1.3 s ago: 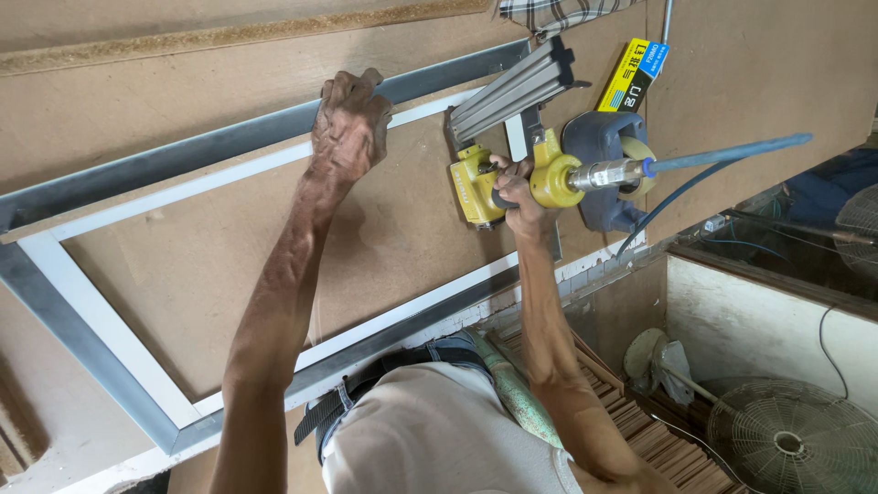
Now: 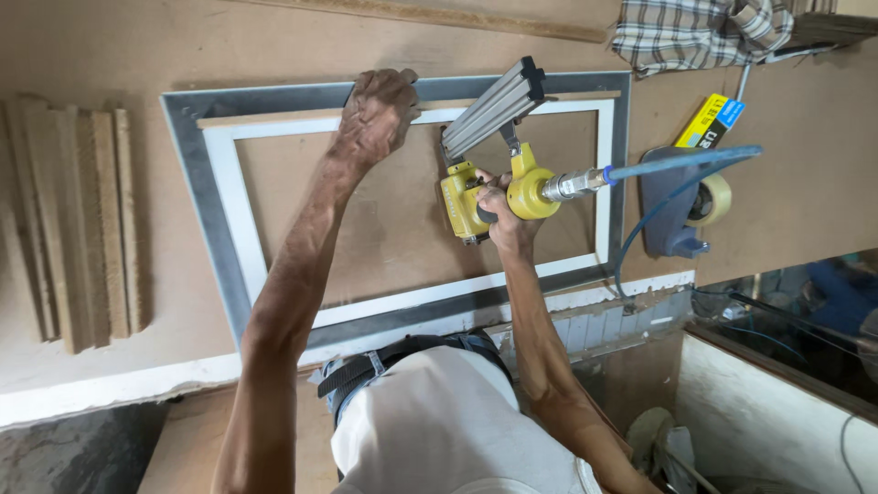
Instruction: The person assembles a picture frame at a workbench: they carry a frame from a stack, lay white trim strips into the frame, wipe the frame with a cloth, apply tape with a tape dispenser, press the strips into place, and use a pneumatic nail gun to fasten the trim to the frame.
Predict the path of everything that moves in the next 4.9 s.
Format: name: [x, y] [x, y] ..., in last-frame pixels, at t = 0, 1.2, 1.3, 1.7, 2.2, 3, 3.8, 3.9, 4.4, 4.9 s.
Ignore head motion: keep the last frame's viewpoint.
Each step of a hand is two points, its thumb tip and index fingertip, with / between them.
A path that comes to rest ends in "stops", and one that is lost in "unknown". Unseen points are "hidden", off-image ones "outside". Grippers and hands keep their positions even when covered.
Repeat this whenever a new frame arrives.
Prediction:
yellow pneumatic nail gun: [497, 167] [417, 178] [429, 170] [421, 152] [375, 143] [387, 143] [293, 104] [295, 102] [312, 130] [318, 229]
short wooden strip: [133, 220] [133, 220] [133, 220] [128, 221] [124, 219] [222, 218] [230, 218] [231, 215] [235, 207] [247, 226]
left hand: [413, 111]/[411, 96] [297, 123]/[304, 97] [276, 130]/[277, 101] [170, 219]/[141, 199] [106, 198]/[102, 192] [229, 210]/[216, 200] [247, 214]/[233, 212] [248, 214]/[236, 212] [253, 217]/[235, 205] [273, 271]/[250, 270]
right hand: [488, 196]/[499, 189] [408, 202]/[426, 185] [422, 197]/[438, 180] [425, 174]/[438, 151] [376, 161]/[385, 147] [395, 168]/[402, 162] [325, 128]/[333, 122] [327, 129]/[334, 122] [348, 156]/[350, 151] [347, 248]/[356, 243]

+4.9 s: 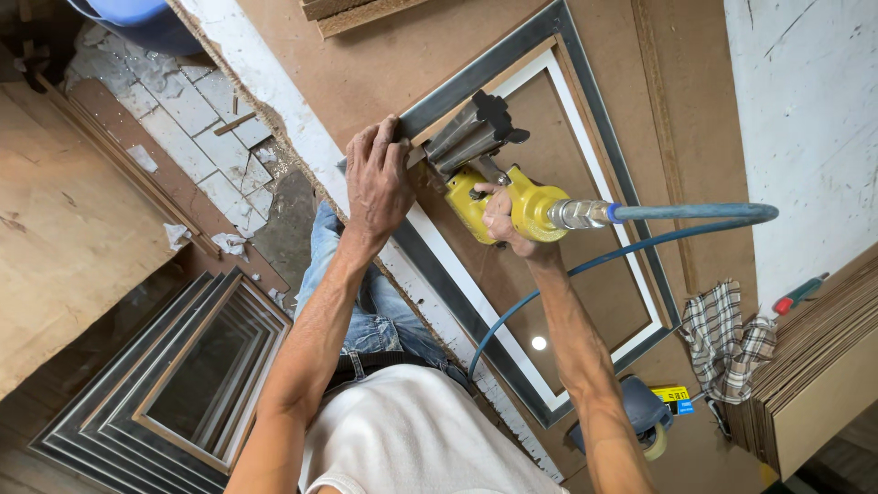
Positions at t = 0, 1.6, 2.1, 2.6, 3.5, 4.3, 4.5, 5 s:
yellow pneumatic nail gun: [494, 185] [584, 409] [597, 429] [596, 419] [590, 462] [578, 462] [584, 463] [603, 399]
dark picture frame with white border: [519, 226] hidden [810, 451] [692, 376] [561, 292] stops
long wooden strip: [613, 185] hidden [732, 346] [614, 348] [457, 349] stops
short wooden strip: [460, 123] hidden hidden hidden [587, 398] stops
long wooden strip: [663, 137] [663, 137] [663, 137] [663, 137] [645, 170] [570, 229] [568, 229] [562, 225]
right hand: [490, 218]/[500, 223] [574, 406]/[580, 417] [593, 429]/[605, 440] [609, 454]/[611, 460] [589, 466]/[594, 471] [567, 465]/[574, 469] [569, 470]/[586, 476] [584, 408]/[591, 414]

